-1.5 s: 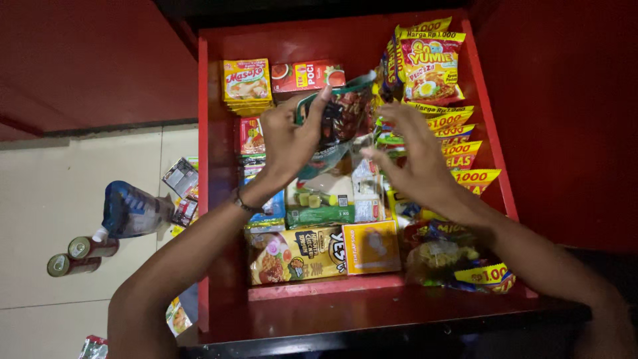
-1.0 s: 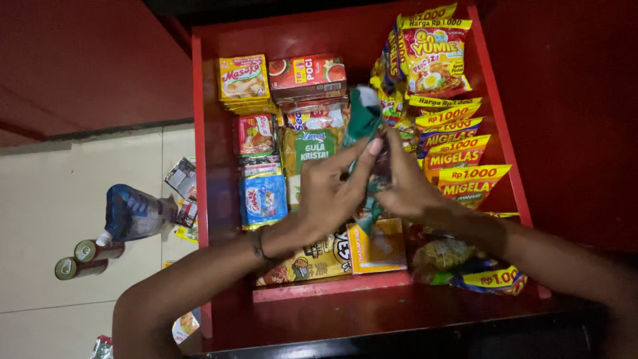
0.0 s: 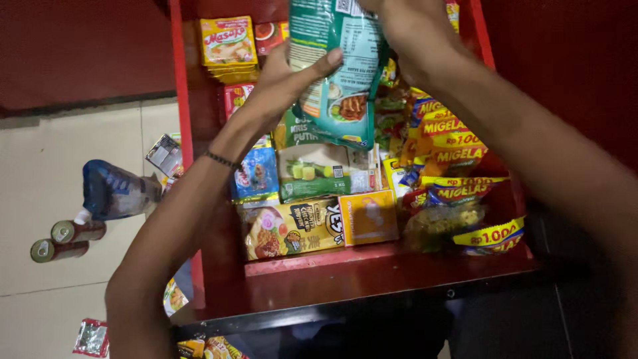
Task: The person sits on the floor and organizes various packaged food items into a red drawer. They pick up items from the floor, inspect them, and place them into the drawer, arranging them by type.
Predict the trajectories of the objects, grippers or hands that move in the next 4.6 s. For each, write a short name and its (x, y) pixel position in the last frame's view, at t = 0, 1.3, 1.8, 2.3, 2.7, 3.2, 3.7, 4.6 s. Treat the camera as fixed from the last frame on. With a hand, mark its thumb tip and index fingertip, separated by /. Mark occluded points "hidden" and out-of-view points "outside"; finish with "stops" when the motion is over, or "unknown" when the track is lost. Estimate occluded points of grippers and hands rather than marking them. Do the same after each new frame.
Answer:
teal green food pouch: (337, 65) (358, 139) (362, 141) (359, 141) (357, 143) (358, 144) (358, 136) (355, 137)
left hand: (338, 58)/(335, 45) (372, 136)/(346, 140) (368, 160)/(344, 123) (369, 161)/(345, 122) (371, 130)/(355, 95) (371, 129)/(354, 97) (318, 104)/(314, 101) (328, 118)/(323, 104)
right hand: outside (359, 98)/(375, 84) (343, 85)/(358, 57) (357, 135)/(363, 92) (375, 94)/(386, 74) (370, 94)/(379, 84) (361, 189)/(346, 167) (358, 209)/(342, 185)

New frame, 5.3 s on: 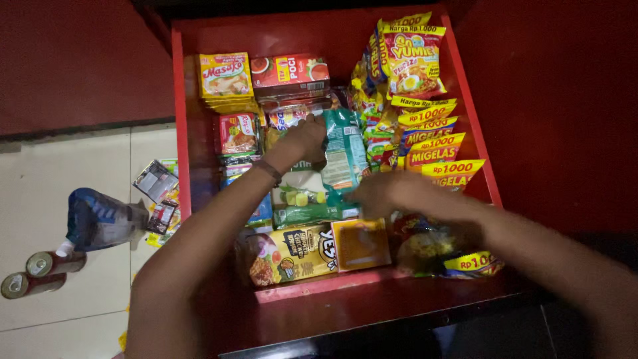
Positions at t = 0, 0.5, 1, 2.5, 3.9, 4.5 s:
teal green food pouch: (344, 155) (351, 138) (353, 145) (341, 156) stops
left hand: (318, 162)/(316, 128) (365, 136)/(343, 103) (368, 154)/(357, 136) (221, 103)/(223, 71) (259, 117)/(240, 55) (261, 121)/(241, 56)
right hand: (368, 220)/(351, 202) (363, 116)/(347, 87) (368, 131)/(354, 103) (329, 166)/(312, 156) (339, 181)/(317, 154) (335, 176)/(318, 154)

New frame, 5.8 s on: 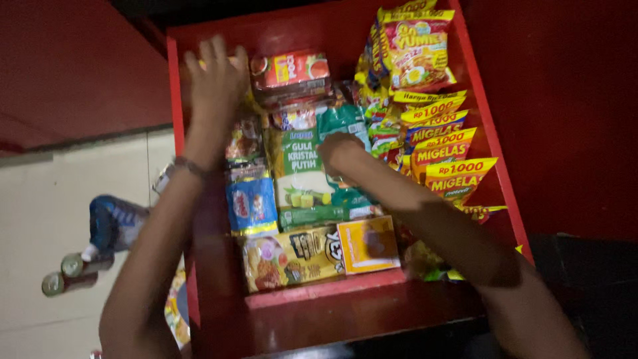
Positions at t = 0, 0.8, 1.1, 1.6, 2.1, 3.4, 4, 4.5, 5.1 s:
teal green food pouch: (346, 150) (352, 155) (322, 141) stops
orange and yellow tea box: hidden hidden outside outside outside (268, 100) (284, 111) (293, 117) (313, 112)
left hand: (239, 63)/(234, 41) (230, 82)/(230, 76) outside outside (63, 358)/outside (243, 82)/(236, 62) (283, 81)/(260, 62) (291, 90)/(269, 67) (300, 90)/(303, 78)
right hand: (331, 162)/(329, 154) (343, 179)/(330, 160) (239, 150)/(230, 144) (173, 262)/(165, 252) (158, 268)/(138, 268) (283, 133)/(294, 97) (302, 160)/(312, 114) (309, 156)/(319, 112) (314, 141)/(335, 100)

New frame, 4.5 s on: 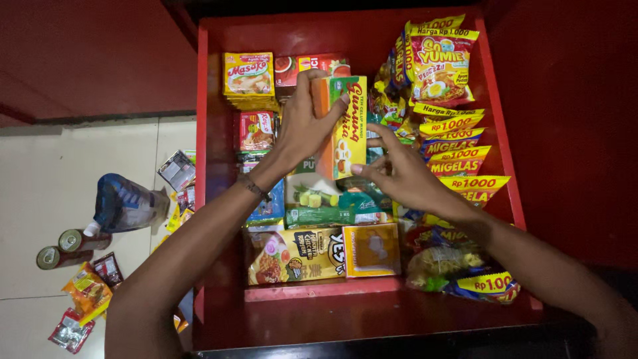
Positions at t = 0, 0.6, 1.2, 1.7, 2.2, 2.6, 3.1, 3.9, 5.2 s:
orange and yellow tea box: (341, 128) (363, 124) (387, 90) (323, 50) (310, 54) (319, 51) (309, 50) (313, 49) (302, 61)
left hand: (344, 100)/(322, 76) (356, 101)/(354, 88) (326, 69)/(321, 74) (277, 78)/(264, 37) (279, 105)/(271, 30) (288, 80)/(283, 28) (280, 82)/(278, 26) (280, 84)/(278, 29) (353, 100)/(355, 48)
right hand: (357, 170)/(369, 125) (366, 155)/(388, 113) (387, 137)/(427, 89) (333, 66)/(359, 18) (338, 79)/(337, 34) (331, 82)/(331, 37) (327, 81)/(345, 22) (349, 82)/(363, 42) (415, 43)/(423, 15)

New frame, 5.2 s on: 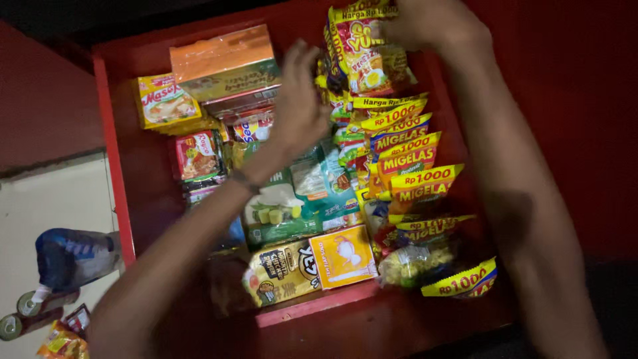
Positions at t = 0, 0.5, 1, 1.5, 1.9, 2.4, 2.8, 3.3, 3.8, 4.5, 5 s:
orange Migelas noodle packet: hidden hidden hidden (155, 292) (96, 342) (106, 341) (22, 336) (188, 143) (338, 111) (274, 51) (333, 100)
left hand: (318, 104)/(313, 47) (209, 66)/(198, 42) (175, 101)/(175, 88) (180, 296)/(159, 274) (122, 347)/(86, 342) (129, 347)/(108, 352) (56, 340)/outside (184, 184)/(94, 128) (343, 109)/(347, 92) (258, 45)/(260, 48) (324, 87)/(323, 81)
right hand: (379, 37)/(385, 5) (356, 71)/(346, 62) (326, 120)/(320, 108) (101, 275)/(96, 271) (144, 273)/(129, 273) (181, 275)/(170, 271) (129, 264)/(120, 254) (187, 160)/(177, 144) (347, 96)/(342, 97) (357, 109)/(363, 75) (343, 139)/(346, 99)

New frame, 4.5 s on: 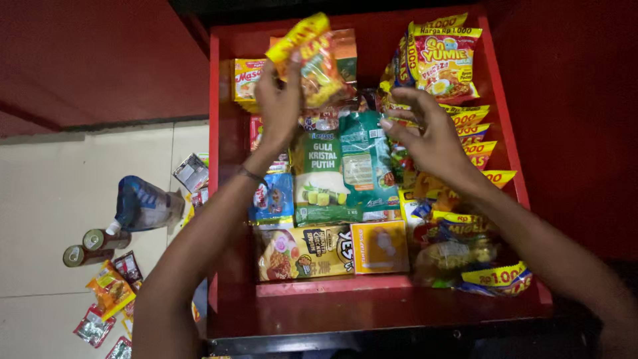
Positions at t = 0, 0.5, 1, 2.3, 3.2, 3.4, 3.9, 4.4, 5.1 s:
orange Migelas noodle packet: (311, 64) (362, 113) (390, 104) (390, 106) (378, 102) (388, 106) (378, 97) (402, 101) (387, 87)
left hand: (297, 58)/(298, 60) (355, 100)/(355, 95) (323, 71)/(338, 72) (367, 136)/(361, 107) (356, 120)/(350, 98) (367, 132)/(365, 106) (384, 123)/(380, 99) (380, 140)/(380, 99) (378, 118)/(368, 96)
right hand: (385, 124)/(394, 92) (369, 151)/(375, 113) (395, 125)/(406, 99) (398, 128)/(406, 102) (405, 122)/(415, 95) (407, 124)/(420, 93) (403, 126)/(406, 105) (386, 148)/(398, 108) (402, 133)/(418, 98)

